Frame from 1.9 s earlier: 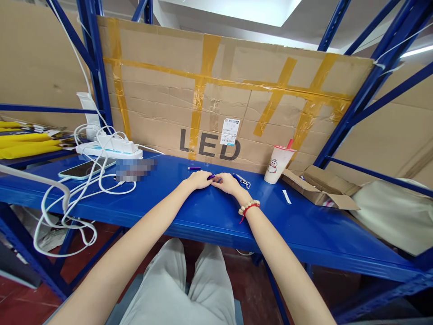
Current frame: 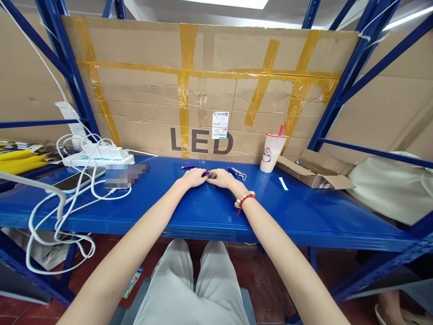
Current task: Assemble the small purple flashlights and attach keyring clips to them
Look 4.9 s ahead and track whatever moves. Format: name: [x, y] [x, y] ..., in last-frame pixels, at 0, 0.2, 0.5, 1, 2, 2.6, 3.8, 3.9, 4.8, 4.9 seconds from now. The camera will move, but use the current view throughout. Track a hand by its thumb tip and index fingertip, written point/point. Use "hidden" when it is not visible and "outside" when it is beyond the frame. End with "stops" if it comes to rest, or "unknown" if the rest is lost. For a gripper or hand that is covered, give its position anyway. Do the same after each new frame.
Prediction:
right hand: [208, 179]/[206, 179] [208, 180]/[207, 178] [208, 180]/[207, 178] [208, 180]/[207, 179] [209, 180]/[206, 177] [209, 179]/[209, 177] [211, 172]/[206, 171] [210, 168]/[207, 166] [206, 170]/[206, 164] [206, 171]/[206, 164]

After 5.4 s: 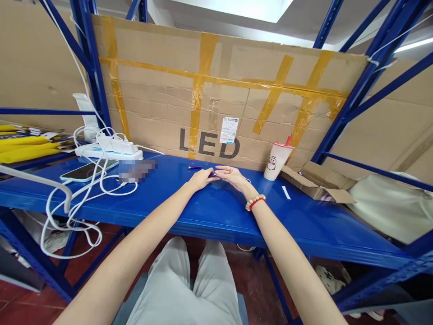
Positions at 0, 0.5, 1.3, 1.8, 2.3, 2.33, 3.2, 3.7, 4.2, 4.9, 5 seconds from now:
left hand: [219, 177]/[214, 176] [224, 177]/[222, 172] [216, 170]/[214, 174] [215, 167]/[213, 173] [217, 173]/[211, 178] [216, 173]/[210, 179] [215, 176]/[208, 182] stops
right hand: [215, 173]/[214, 167] [218, 169]/[218, 167] [211, 178]/[209, 175] [212, 172]/[213, 170] [212, 176]/[216, 174] [213, 176]/[216, 174] [213, 181]/[213, 179] stops

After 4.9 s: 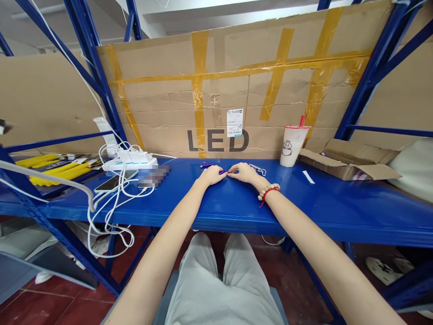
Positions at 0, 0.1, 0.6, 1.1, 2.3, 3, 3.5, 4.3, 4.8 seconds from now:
left hand: [227, 173]/[222, 179] [227, 173]/[222, 179] [227, 173]/[222, 179] [227, 174]/[222, 175] [230, 173]/[231, 176] [224, 169]/[227, 166] [223, 172]/[225, 172] [222, 174]/[224, 174] [221, 171]/[223, 171]
right hand: [229, 174]/[229, 175] [229, 174]/[228, 175] [228, 175]/[228, 174] [228, 176]/[228, 176] [224, 172]/[229, 176] [225, 166]/[224, 167] [226, 170]/[226, 169] [225, 171]/[223, 171] [251, 162]/[247, 159]

